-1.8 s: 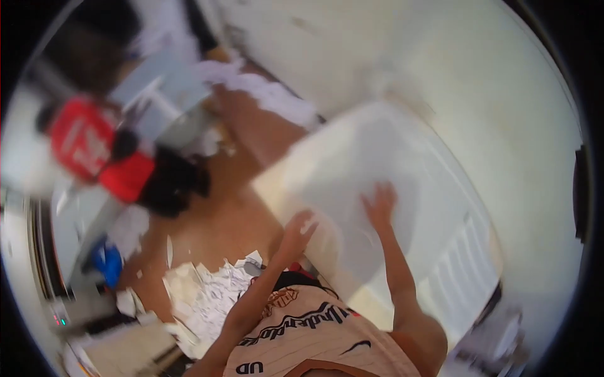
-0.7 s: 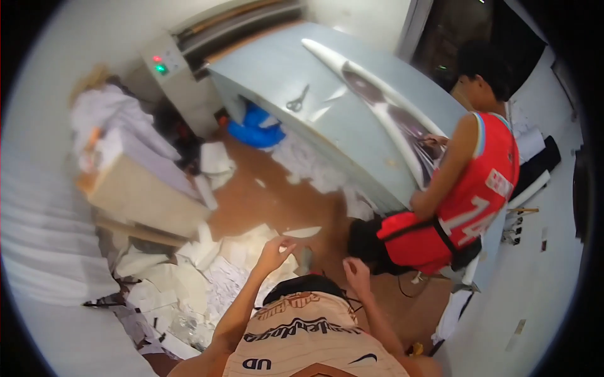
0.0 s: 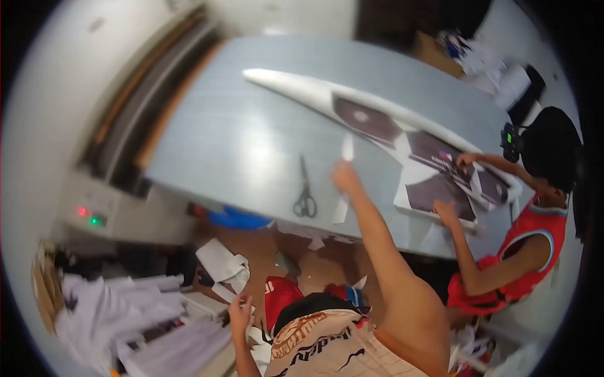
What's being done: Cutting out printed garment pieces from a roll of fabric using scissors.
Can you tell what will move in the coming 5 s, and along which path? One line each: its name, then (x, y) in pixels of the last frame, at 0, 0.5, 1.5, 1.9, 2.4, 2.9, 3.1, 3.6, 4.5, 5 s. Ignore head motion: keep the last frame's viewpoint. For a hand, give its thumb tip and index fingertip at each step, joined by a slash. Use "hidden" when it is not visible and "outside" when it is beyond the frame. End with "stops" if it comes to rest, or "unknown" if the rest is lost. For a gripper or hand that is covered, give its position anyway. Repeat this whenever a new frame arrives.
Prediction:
black scissors: (305, 191) (305, 191) (296, 191) (299, 192) (320, 206) (328, 99) (328, 96) (321, 83) (329, 125) (290, 178)
long white roll printed with garment pieces: (377, 118) (377, 118) (389, 129) (384, 121) (356, 118) (353, 119) (358, 125) (354, 123) (355, 113) (359, 116)
white sheet with four dark curved stripes: hidden hidden hidden hidden (264, 90) (268, 108) stops
left hand: (251, 300)/(245, 296) (262, 123)/(260, 117) (306, 97)/(314, 94) (306, 87)/(306, 88) (280, 116)/(271, 118) (257, 131)/(246, 133) (264, 138)/(254, 136) (262, 140)/(252, 141) (260, 149)/(257, 153) (276, 152)/(273, 158)
right hand: (330, 177)/(336, 165) (313, 222)/(318, 220) (293, 197)/(301, 192) (292, 198)/(299, 195) (298, 202)/(306, 202) (315, 95)/(320, 96) (317, 94)/(326, 95) (314, 80)/(322, 80) (313, 113)/(321, 121) (275, 166)/(276, 177)

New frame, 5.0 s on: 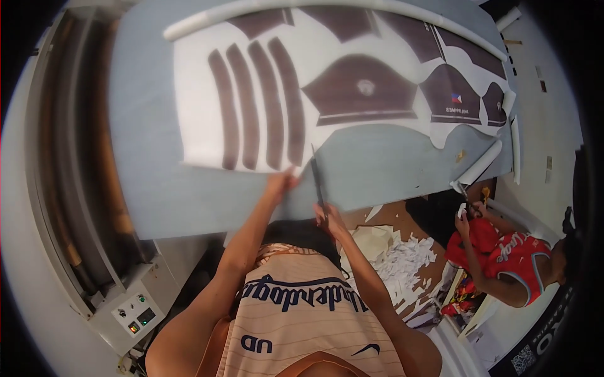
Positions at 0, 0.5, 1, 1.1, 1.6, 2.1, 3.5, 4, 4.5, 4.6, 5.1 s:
black scissors: (318, 184) (302, 189) (310, 168) (310, 161) (311, 132) (308, 116) (303, 76) (302, 71) (301, 60) (301, 56) (297, 52)
long white roll printed with garment pieces: (359, 58) (360, 70) (360, 68) (361, 66) (353, 63) (353, 60) (351, 52) (351, 49) (351, 43) (350, 41) (330, 33)
right hand: (313, 205)/(318, 213) (291, 205)/(296, 216) (301, 186)/(302, 193) (304, 179)/(305, 186) (305, 149)/(313, 161) (303, 130)/(306, 137) (299, 86)/(309, 97) (296, 80)/(305, 90) (296, 69)/(307, 79) (295, 65)/(311, 76) (294, 65)/(309, 74)

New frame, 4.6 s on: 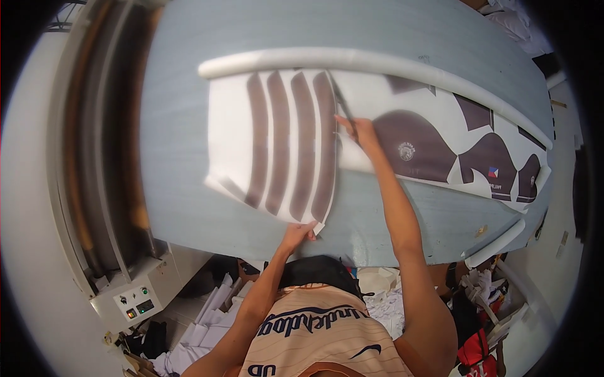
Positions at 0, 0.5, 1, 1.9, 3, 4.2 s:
black scissors: (344, 108) (341, 100) (364, 79) (349, 66) (338, 60) (319, 80)
long white roll printed with garment pieces: (401, 96) (382, 82) stops
white sheet with four dark curved stripes: (280, 143) (275, 145) (279, 146) (281, 148) (278, 151) (272, 153)
right hand: (336, 118)/(351, 132) (335, 116)/(350, 129) (373, 80)/(383, 94) (367, 72)/(381, 66) (353, 68)/(365, 55) (324, 88)/(341, 88)

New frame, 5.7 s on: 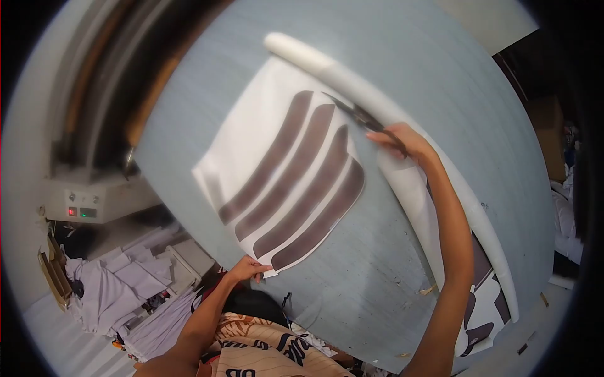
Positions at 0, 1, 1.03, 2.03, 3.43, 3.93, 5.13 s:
black scissors: (366, 120) (302, 82) (299, 82) (287, 316) (267, 350) outside outside
white sheet with four dark curved stripes: (280, 175) (269, 174) (269, 173) (264, 207) (255, 297) outside outside
left hand: (271, 268)/(264, 275) (270, 268)/(262, 276) (270, 268)/(263, 275) (251, 256)/(249, 257) (250, 303)/(274, 286) outside outside
right hand: (367, 136)/(389, 145) (303, 91)/(329, 97) (299, 90)/(326, 96) (267, 321)/(273, 327) (252, 352)/(249, 353) outside outside

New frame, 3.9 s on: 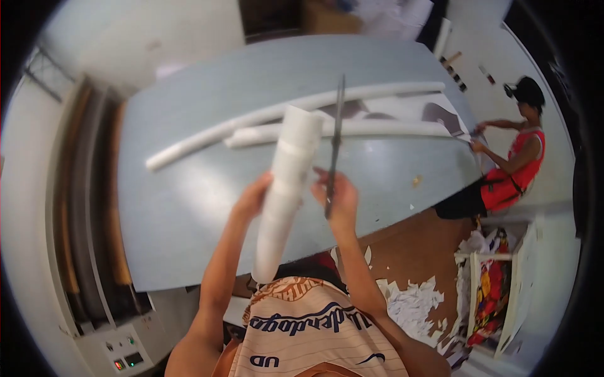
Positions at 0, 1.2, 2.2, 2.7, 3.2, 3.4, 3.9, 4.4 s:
black scissors: (336, 146) (517, 345) (533, 300) (542, 292) (539, 296) (534, 305) (544, 302) (552, 306)
white sheet with four dark curved stripes: (286, 188) (500, 326) (539, 288) (546, 280) (546, 284) (543, 289) (545, 284) (547, 298)
left hand: (268, 176)/(288, 171) (504, 324)/(505, 319) (544, 292)/(543, 288) (551, 284)/(550, 281) (549, 289)/(547, 288) (545, 295)/(544, 295) (551, 277)/(551, 275) (551, 305)/(550, 302)
right hand: (316, 184)/(322, 181) (514, 337)/(510, 339) (531, 297)/(529, 299) (541, 288)/(539, 290) (540, 292)/(537, 293) (535, 299)/(533, 300) (542, 296)/(541, 299) (550, 305)/(549, 307)

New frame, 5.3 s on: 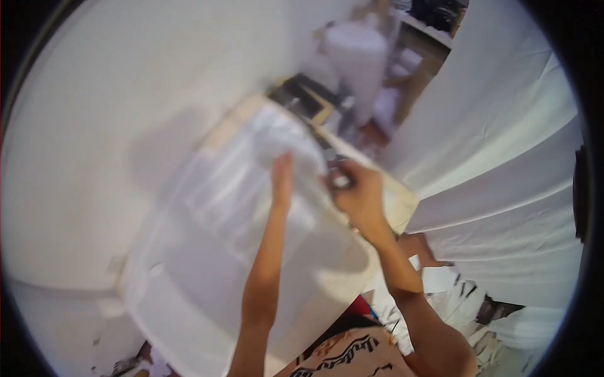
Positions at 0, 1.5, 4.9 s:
black scissors: (329, 156) (357, 162) hidden
left hand: (292, 150)/(286, 152) (290, 206)/(288, 202) unknown
right hand: (332, 182)/(336, 172) (373, 173)/(379, 170) (282, 152)/(270, 161)

